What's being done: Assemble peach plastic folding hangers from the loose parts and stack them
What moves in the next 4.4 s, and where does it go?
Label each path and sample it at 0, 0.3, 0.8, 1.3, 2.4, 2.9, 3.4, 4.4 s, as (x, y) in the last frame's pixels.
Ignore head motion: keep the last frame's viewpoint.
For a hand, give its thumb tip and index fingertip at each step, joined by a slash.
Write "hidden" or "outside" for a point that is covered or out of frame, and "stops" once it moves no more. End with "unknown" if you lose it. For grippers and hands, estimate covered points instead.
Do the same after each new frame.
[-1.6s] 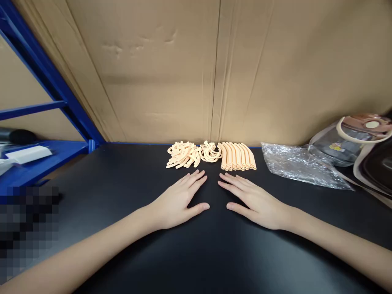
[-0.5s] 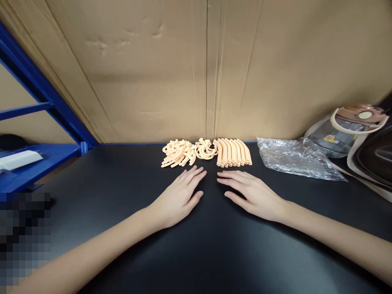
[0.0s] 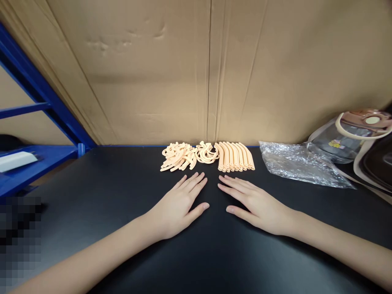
peach hanger clip piece: hidden hidden (170, 162) (169, 159) (223, 216) (212, 222) stops
peach hanger clip piece: hidden hidden hidden hidden hidden hidden (170, 154) (224, 215)

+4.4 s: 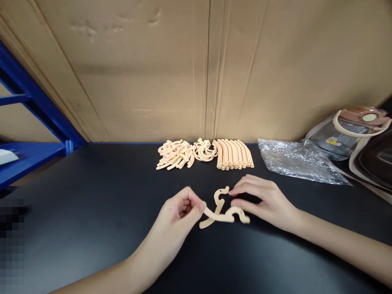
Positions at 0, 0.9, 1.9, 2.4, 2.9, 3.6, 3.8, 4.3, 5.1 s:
peach hanger clip piece: (217, 209) (216, 207) (215, 200) (211, 203) stops
peach hanger clip piece: (225, 216) (225, 217) (217, 208) stops
peach hanger hook: hidden hidden hidden hidden (208, 151) (211, 186) (181, 193) (178, 199) (177, 205)
left hand: (209, 199)/(198, 213) (206, 230)/(215, 229) (202, 210)/(212, 211) (202, 190)/(207, 185) (210, 153)/(207, 155) (204, 186)/(203, 193) (183, 207)/(185, 215) (177, 210)/(177, 217) (182, 190)/(182, 198)
right hand: (234, 204)/(231, 199) (232, 200)/(221, 196) (231, 206)/(218, 195) (231, 204)/(220, 189) (234, 202)/(223, 195) (237, 190)/(230, 189) (236, 190)/(229, 190) (239, 183)/(233, 185) (246, 156)/(249, 153)

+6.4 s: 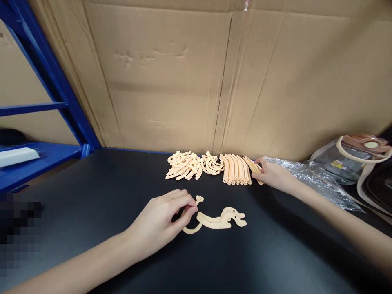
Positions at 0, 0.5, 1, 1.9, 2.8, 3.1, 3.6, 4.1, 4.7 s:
peach curved hanger arm: (252, 167) (262, 167) (244, 183) (227, 186) (222, 194) stops
left hand: (193, 207)/(194, 215) (193, 208)/(194, 218) (194, 203)/(198, 202) (207, 195)/(206, 187) (204, 189)/(206, 188) (203, 189)/(206, 189) (204, 189)/(206, 190) (203, 189)/(206, 191) (204, 192)/(205, 191)
right hand: (255, 173)/(255, 167) (263, 168)/(259, 161) (265, 187)/(259, 186) (253, 201)/(248, 199) (256, 166)/(256, 169) (252, 167)/(252, 171) (258, 167)/(251, 161) (259, 172)/(257, 166) (255, 163)/(253, 163)

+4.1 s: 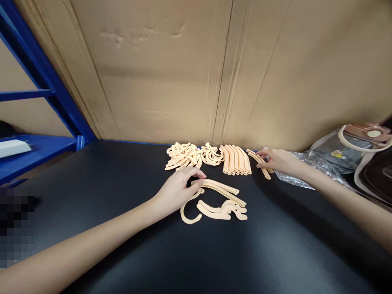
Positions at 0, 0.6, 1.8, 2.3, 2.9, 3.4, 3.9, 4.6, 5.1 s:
peach hanger hook: (184, 208) (184, 208) (184, 208) (184, 208) (210, 183) (222, 208) (248, 178) (265, 172) (264, 173)
peach curved hanger arm: (225, 193) (226, 193) (226, 187) (226, 188) (224, 199) (224, 199) (224, 202) (225, 201) (185, 208)
peach curved hanger arm: (221, 185) (221, 185) (228, 182) (228, 183) (226, 195) stops
peach curved hanger arm: (260, 163) (253, 160) stops
left hand: (203, 180)/(205, 181) (204, 183)/(204, 181) (210, 186)/(208, 180) (189, 234)/(195, 202) (199, 189)/(197, 196) (214, 226)/(226, 228) (204, 200)/(197, 203) (204, 196)/(197, 200) (193, 164)/(198, 177)
right hand: (258, 162)/(256, 156) (255, 153)/(253, 154) (245, 193)/(242, 192) (245, 194)/(243, 193) (248, 210)/(245, 201) (242, 233)/(235, 220) (251, 194)/(256, 199) (250, 190)/(249, 188) (255, 185)/(250, 192)

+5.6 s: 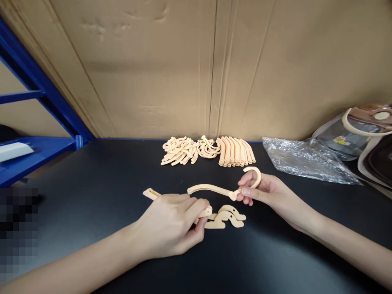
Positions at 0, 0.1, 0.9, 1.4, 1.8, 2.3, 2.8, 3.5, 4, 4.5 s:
peach hanger hook: (255, 178) (255, 180) (242, 195) (242, 192) (238, 194) (240, 195) (243, 191) (227, 157) (191, 152) (187, 158)
peach curved hanger arm: (175, 201) (175, 200) (180, 198) (188, 195) (201, 197) (201, 200) (196, 203) (202, 192) (175, 191) (168, 212)
peach curved hanger arm: (212, 188) (212, 188) (212, 188) (212, 188) (212, 188) (212, 188) (212, 188) (225, 192) (223, 177) (228, 184)
left hand: (200, 213)/(204, 213) (197, 213)/(199, 218) (209, 220)/(219, 214) (205, 219)/(225, 211) (209, 220)/(228, 218) (209, 222)/(236, 226) (209, 221)/(232, 217) (200, 198)/(212, 180) (191, 166)/(195, 163) (193, 171)/(203, 173)
right hand: (240, 190)/(237, 188) (239, 195)/(238, 193) (239, 199)/(231, 184) (239, 198)/(225, 180) (235, 205)/(225, 189) (232, 206)/(226, 192) (235, 203)/(229, 188) (238, 194)/(232, 179) (243, 180)/(240, 185) (239, 187)/(236, 184)

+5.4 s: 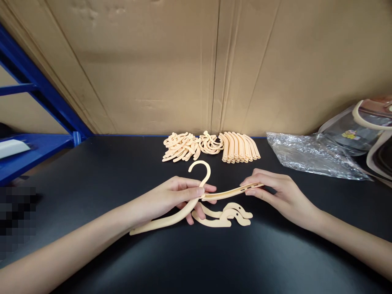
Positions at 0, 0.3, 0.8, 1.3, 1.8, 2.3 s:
peach hanger hook: (205, 170) (205, 168) (207, 167) (208, 168) (207, 168) (215, 165)
peach curved hanger arm: (168, 220) (170, 221) (179, 217) (179, 216) (180, 215) (209, 196)
peach curved hanger arm: (232, 193) (232, 197) (233, 197) (233, 197) (232, 197) (246, 180)
left hand: (209, 189)/(219, 191) (213, 190)/(216, 199) (211, 187)/(218, 189) (212, 187)/(217, 188) (209, 185)/(216, 191) (207, 201)/(210, 194)
right hand: (247, 192)/(241, 192) (247, 193)/(243, 196) (246, 189)/(248, 197) (246, 186)/(248, 194) (244, 184)/(251, 195) (255, 167)/(254, 177)

